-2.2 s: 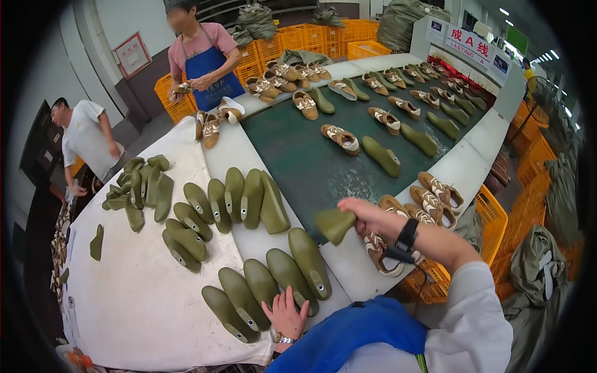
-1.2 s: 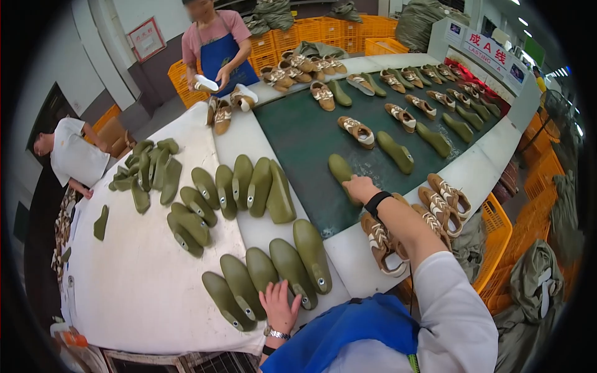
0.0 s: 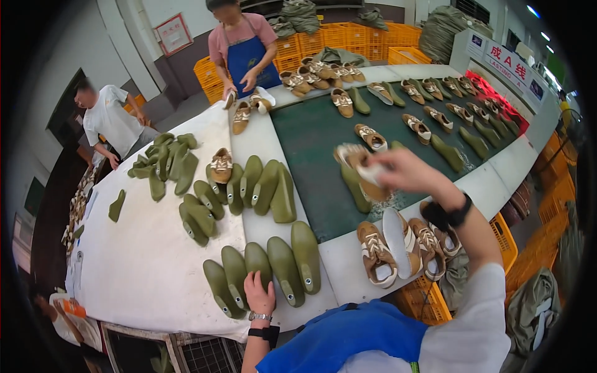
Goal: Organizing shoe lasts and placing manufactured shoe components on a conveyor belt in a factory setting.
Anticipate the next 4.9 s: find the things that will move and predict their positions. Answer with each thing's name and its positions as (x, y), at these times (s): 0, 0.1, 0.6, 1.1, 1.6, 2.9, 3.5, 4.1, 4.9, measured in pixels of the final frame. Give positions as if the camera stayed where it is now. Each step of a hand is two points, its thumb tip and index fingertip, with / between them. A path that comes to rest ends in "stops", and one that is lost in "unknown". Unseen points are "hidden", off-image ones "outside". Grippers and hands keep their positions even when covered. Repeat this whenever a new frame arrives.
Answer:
brown sneaker with white stripes: (362, 171) (340, 132) (322, 160) (346, 149) stops
brown sneaker with white stripes: (221, 165) (221, 165) (221, 165) (227, 167) (219, 180) (240, 324) (241, 296) (254, 281) (228, 315)
left hand: (271, 284)/(258, 273) (270, 286)/(261, 277) (269, 293)/(260, 282) (281, 292)/(273, 280) (275, 283)/(268, 274) (254, 328)/(229, 317) (251, 312)/(229, 289) (252, 297)/(248, 285) (249, 308)/(235, 297)
right hand: (381, 178)/(371, 169) (352, 142)/(350, 136) (331, 176)/(330, 171) (235, 188)/(231, 170) (245, 153)/(245, 155) (229, 272)/(222, 267) (269, 303)/(250, 293) (277, 290)/(269, 284) (254, 308)/(245, 298)

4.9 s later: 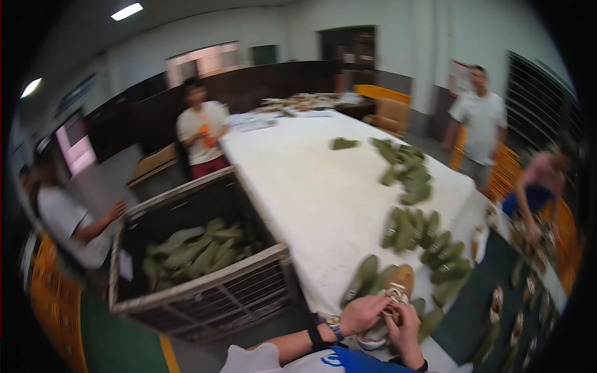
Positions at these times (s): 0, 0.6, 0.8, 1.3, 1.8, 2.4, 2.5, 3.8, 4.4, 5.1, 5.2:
brown sneaker with white stripes: (390, 303) (330, 305) (338, 307) (412, 303) (437, 305) (433, 313) (451, 322) outside outside outside outside
left hand: (380, 312)/(389, 298) (331, 319)/(332, 306) (328, 318)/(333, 304) (398, 315)/(401, 284) (441, 270)/(450, 281) (436, 280)/(441, 289) (424, 289)/(426, 295) outside outside outside outside
right hand: (385, 317)/(394, 306) (345, 322)/(338, 308) (347, 326)/(340, 310) (412, 326)/(418, 306) (442, 338)/(462, 324) (414, 351)/(428, 343) (430, 348)/(441, 345) outside outside outside outside

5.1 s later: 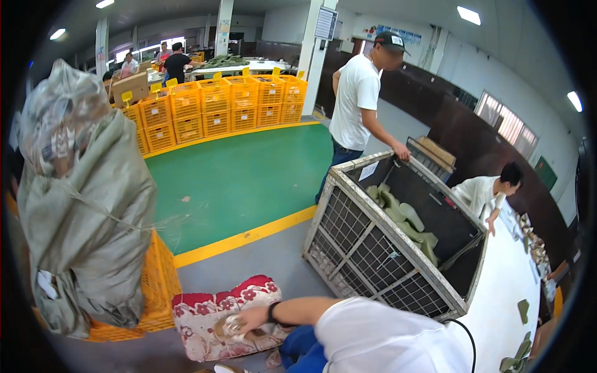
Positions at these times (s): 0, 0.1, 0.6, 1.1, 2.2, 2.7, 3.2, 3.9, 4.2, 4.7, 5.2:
brown sneaker with white stripes: (233, 327) (254, 285) (418, 172) (262, 352) outside outside outside stops
brown sneaker with white stripes: (229, 369) (226, 370) (235, 365) outside outside outside outside stops
left hand: (214, 368)/(214, 364) (208, 369)/(209, 365) (215, 366)/(212, 362) outside outside outside outside outside outside outside outside
right hand: (241, 334)/(235, 328) (253, 290)/(251, 281) (416, 171)/(416, 178) (281, 348)/(249, 332) outside outside unknown

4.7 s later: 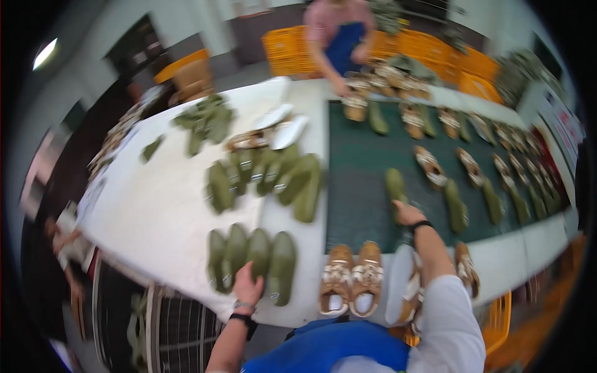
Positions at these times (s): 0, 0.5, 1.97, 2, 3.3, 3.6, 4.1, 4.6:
green shoe last: (396, 191) (355, 249) stops
left hand: (260, 278)/(251, 263) (269, 270)/(259, 255) (250, 255)/(239, 249) (250, 256)/(239, 250) (254, 268)/(246, 268) (252, 269)/(244, 269) (256, 266)/(251, 266) (255, 267)/(249, 269)
right hand: (401, 211)/(396, 204) (277, 255)/(270, 244) (267, 259)/(269, 251) (267, 260)/(269, 251) (273, 284)/(277, 269) (271, 283)/(274, 268) (266, 280)/(270, 266) (271, 278)/(274, 266)

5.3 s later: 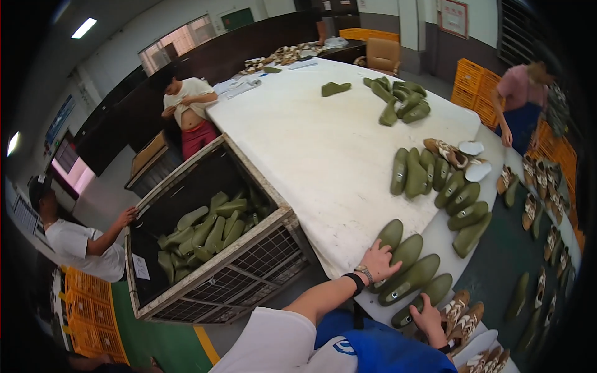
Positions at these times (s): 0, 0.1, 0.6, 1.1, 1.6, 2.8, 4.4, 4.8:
green shoe last: (423, 299) (433, 300) (540, 260) (516, 245) (498, 260) (495, 262) (500, 263) (504, 272)
left hand: (398, 263)/(387, 259) (400, 265)/(393, 258) (378, 258)/(371, 256) (375, 262)/(371, 260) (394, 260)/(383, 258) stops
right hand: (413, 309)/(424, 296) (417, 311)/(422, 301) (515, 266)/(514, 260) (490, 262)/(490, 256) (483, 279)/(488, 271) (486, 278)/(491, 270) (489, 282)/(494, 274) (492, 290)/(497, 276)

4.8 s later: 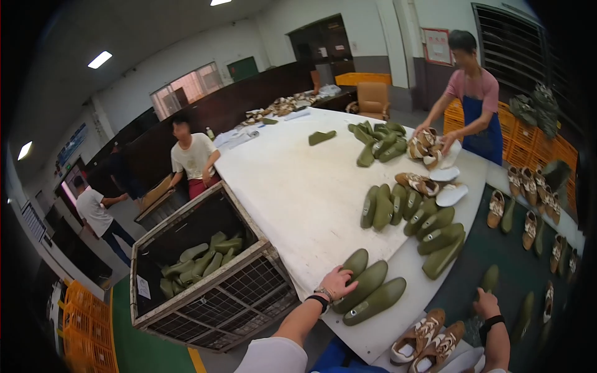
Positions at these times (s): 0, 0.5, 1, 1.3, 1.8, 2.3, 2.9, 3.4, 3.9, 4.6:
brown sneaker with white stripes: (438, 348) (438, 348) (448, 344) (533, 279) (523, 273) stops
left hand: (355, 283)/(347, 281) (354, 277)/(347, 275) (347, 275)/(343, 276) (344, 278)/(340, 278) (343, 283)/(335, 277) (342, 276)/(339, 276) (359, 278)/(352, 280) (356, 280)/(350, 283) (353, 280)/(349, 280) (340, 279)/(337, 278)
right hand: (475, 304)/(481, 289) (395, 360)/(400, 349) (421, 366)/(428, 365) (520, 299)/(525, 291) (512, 291)/(515, 285) (482, 294)/(488, 280) (379, 282)/(375, 275) (401, 271)/(403, 255) (412, 231)/(414, 226) (437, 246)/(449, 247)

